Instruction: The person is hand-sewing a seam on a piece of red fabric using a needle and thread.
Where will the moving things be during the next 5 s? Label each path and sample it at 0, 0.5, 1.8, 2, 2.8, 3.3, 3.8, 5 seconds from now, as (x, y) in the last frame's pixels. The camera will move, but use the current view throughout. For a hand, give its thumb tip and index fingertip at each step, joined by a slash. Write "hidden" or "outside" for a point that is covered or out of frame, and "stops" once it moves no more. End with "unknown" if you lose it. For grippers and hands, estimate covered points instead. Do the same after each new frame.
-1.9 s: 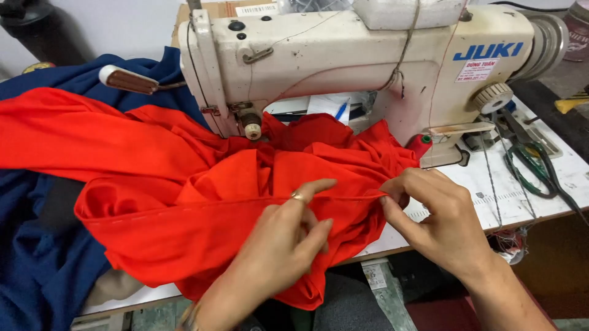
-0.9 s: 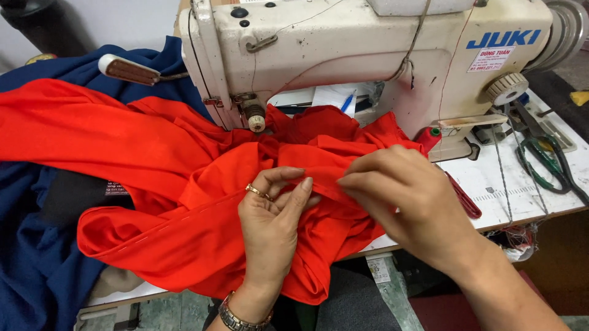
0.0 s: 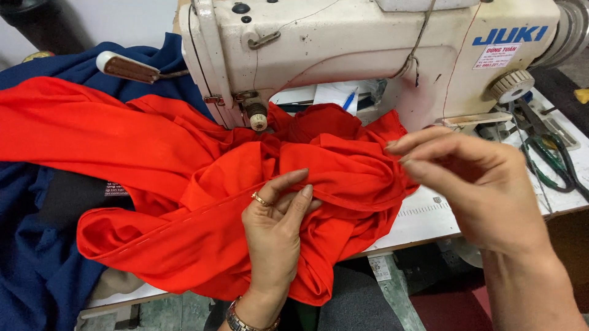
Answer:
red fabric garment: (225, 191) (228, 190) (222, 181) (222, 180) (234, 182) (228, 179) stops
sewing needle with thread: hidden hidden (483, 159) (494, 141) hidden hidden hidden hidden
left hand: (309, 190)/(304, 175) (318, 190)/(303, 161) (312, 189)/(308, 164) (306, 192)/(306, 168) (379, 190)/(386, 174) (327, 188)/(343, 184) (305, 201)/(326, 188) (309, 229)/(305, 232)
right hand: (407, 169)/(405, 159) (469, 132)/(474, 129) (490, 174)/(490, 176) (483, 170)/(474, 168) (382, 184)/(390, 199) (389, 198)/(389, 205) (370, 211)/(366, 214) (368, 201)/(354, 201)

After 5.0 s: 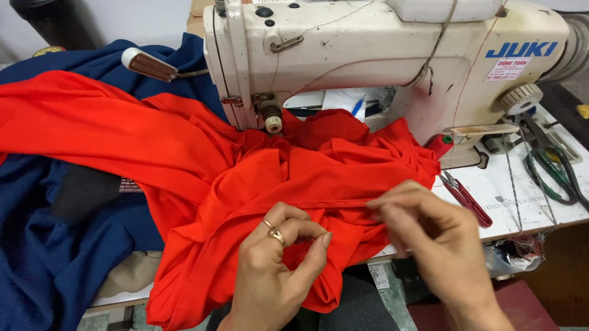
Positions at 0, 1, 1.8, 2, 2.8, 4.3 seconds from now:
sewing needle with thread: hidden (347, 222) (340, 224) (340, 221) (339, 210) (361, 223)
left hand: (327, 236)/(322, 239) (331, 236)/(329, 234) (338, 232)/(338, 226) (332, 228)/(329, 228) (322, 228)/(322, 192) (356, 241)/(357, 231)
right hand: (385, 210)/(371, 209) (362, 226)/(360, 225) (349, 231)/(346, 231) (342, 235)/(343, 218) (351, 216)/(349, 207) (367, 209)/(361, 217)

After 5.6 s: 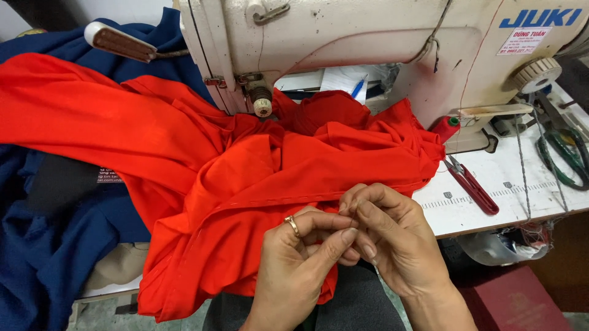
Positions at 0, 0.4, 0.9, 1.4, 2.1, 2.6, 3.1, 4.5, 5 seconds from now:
left hand: (351, 235)/(353, 226) (351, 235)/(354, 228) (353, 238)/(355, 229) (353, 239)/(355, 229) (355, 240)/(355, 229) (356, 239)/(353, 229) (340, 236)/(342, 228) (322, 231)/(324, 215) (313, 233)/(319, 224)
right hand: (363, 204)/(356, 213) (361, 206)/(357, 214) (363, 207)/(358, 216) (363, 208)/(358, 216) (365, 208)/(359, 216) (365, 207)/(358, 214) (350, 207)/(345, 215) unknown

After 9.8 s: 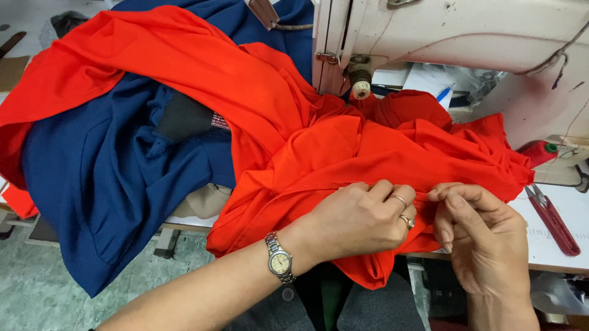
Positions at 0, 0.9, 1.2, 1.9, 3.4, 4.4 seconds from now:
left hand: (406, 202)/(383, 220) (441, 242)/(441, 240) (444, 246)/(442, 241) (449, 249)/(448, 245) stops
right hand: (452, 198)/(444, 199) (462, 218)/(450, 223) (468, 221)/(454, 225) (470, 224)/(456, 227) stops

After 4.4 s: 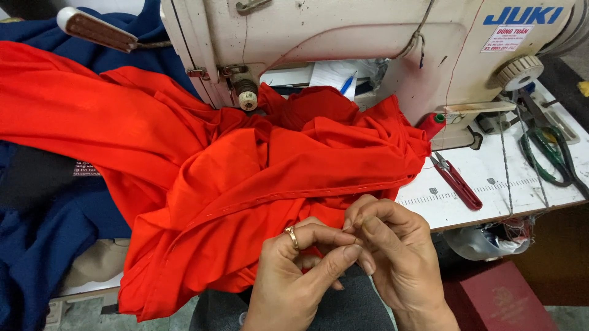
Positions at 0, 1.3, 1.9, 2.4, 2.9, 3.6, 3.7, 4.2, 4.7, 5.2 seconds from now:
sewing needle with thread: hidden (320, 172) (321, 164) (312, 162) (307, 165) (307, 183) (302, 182) (286, 175) (333, 180) (335, 188)
left hand: (357, 250)/(357, 245) (325, 188)/(325, 186) (326, 180)/(329, 182) (321, 178)/(324, 179) (314, 185)/(316, 184) (321, 205)/(319, 202) (315, 205)/(315, 202) (299, 191)/(299, 190) (311, 208)/(283, 151) (316, 218)/(317, 200)
right hand: (369, 221)/(358, 225) (536, 221)/(566, 209) (482, 157)/(491, 147) unknown

